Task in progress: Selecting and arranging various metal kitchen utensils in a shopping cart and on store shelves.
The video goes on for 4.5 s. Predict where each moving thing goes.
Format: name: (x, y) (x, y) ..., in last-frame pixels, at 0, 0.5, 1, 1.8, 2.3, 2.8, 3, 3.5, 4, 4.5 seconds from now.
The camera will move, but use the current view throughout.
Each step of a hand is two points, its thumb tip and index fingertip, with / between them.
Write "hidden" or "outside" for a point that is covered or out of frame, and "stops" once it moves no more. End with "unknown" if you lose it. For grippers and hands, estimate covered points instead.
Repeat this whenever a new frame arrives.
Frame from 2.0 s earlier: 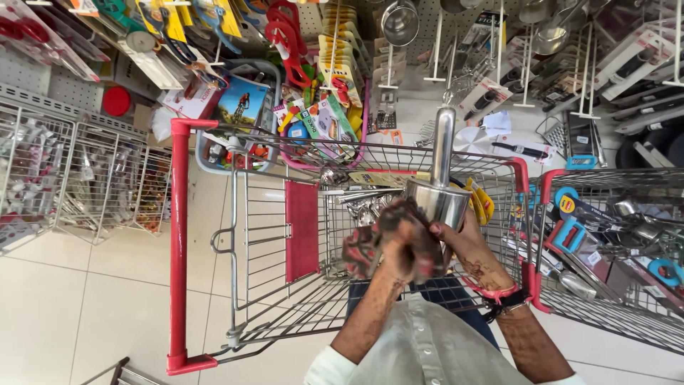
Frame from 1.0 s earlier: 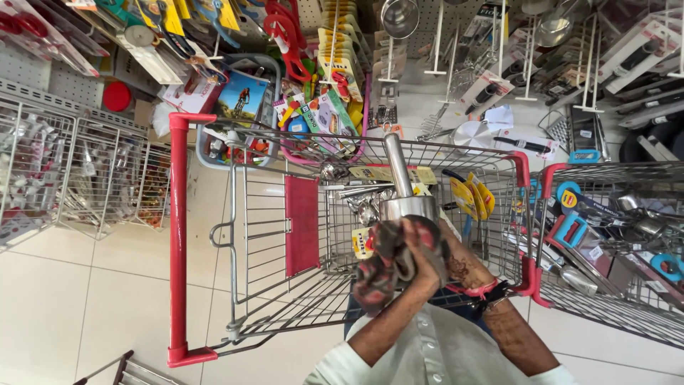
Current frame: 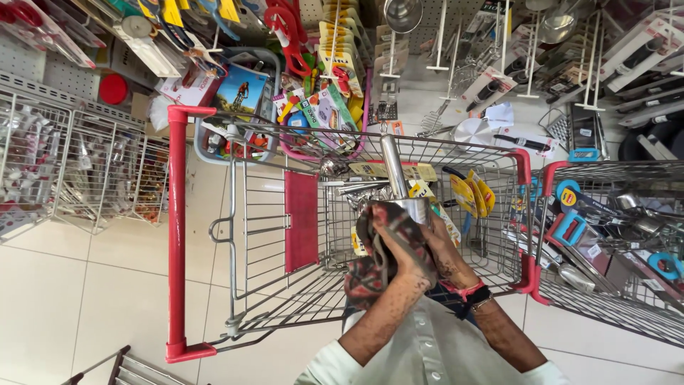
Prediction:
stainless steel scoop: (410, 209) (408, 214) (420, 214) (417, 210) (429, 201) (446, 187) (439, 212) (409, 241) (404, 248) (410, 237)
grey and red patterned cloth: (383, 251) (407, 264) (402, 249) (402, 254) (408, 248) (411, 256) (377, 227) (383, 178) (379, 173) (372, 177)
left hand: (388, 229)/(419, 220) (437, 270)/(431, 249) (389, 242)/(417, 250) (429, 245)/(435, 238) (394, 216)/(419, 220) (441, 274)/(433, 249) (394, 224)/(399, 215) (388, 183)/(385, 174) (371, 168)/(372, 161) (370, 164)/(358, 171)
right hand: (420, 225)/(412, 211) (430, 249)/(415, 226) (420, 228)/(418, 215) (440, 237)/(426, 215) (422, 211)/(426, 202) (454, 193)/(427, 198) (454, 201)/(429, 202) (409, 240)/(406, 228) (421, 234)/(405, 242) (408, 256)/(416, 235)

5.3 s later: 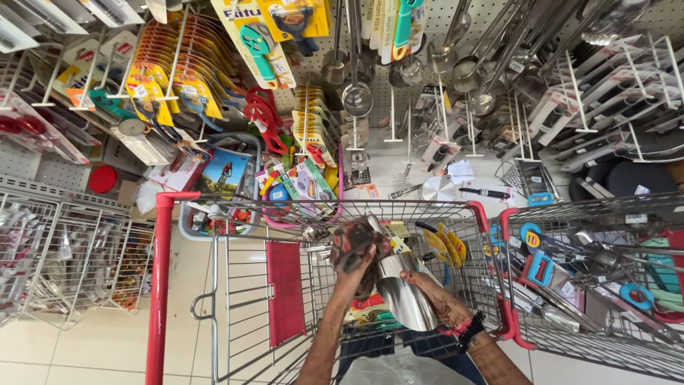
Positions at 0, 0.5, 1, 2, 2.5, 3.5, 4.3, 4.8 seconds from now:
stainless steel scoop: (400, 282) (401, 279) (400, 275) (387, 294) (436, 218) outside outside hidden
grey and red patterned cloth: (357, 248) (367, 252) (357, 256) (349, 278) stops
left hand: (373, 250)/(366, 241) (390, 266)/(385, 257) (369, 263)/(361, 250) (374, 230)/(373, 230) (457, 146)/(447, 146) outside unknown
right hand: (403, 273)/(395, 278) (386, 295)/(397, 269) (399, 284)/(400, 274) (397, 253)/(394, 237) (429, 203)/(456, 154) outside outside outside

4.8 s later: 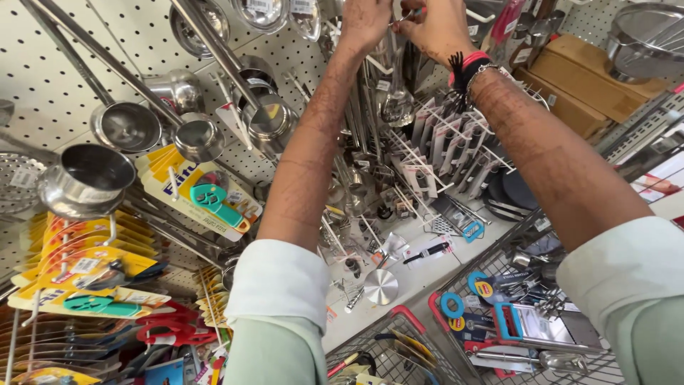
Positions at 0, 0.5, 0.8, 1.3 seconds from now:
right hand: (398, 24)/(409, 5) (404, 22)/(413, 18) (436, 81)/(434, 62) (393, 355)/(385, 346)

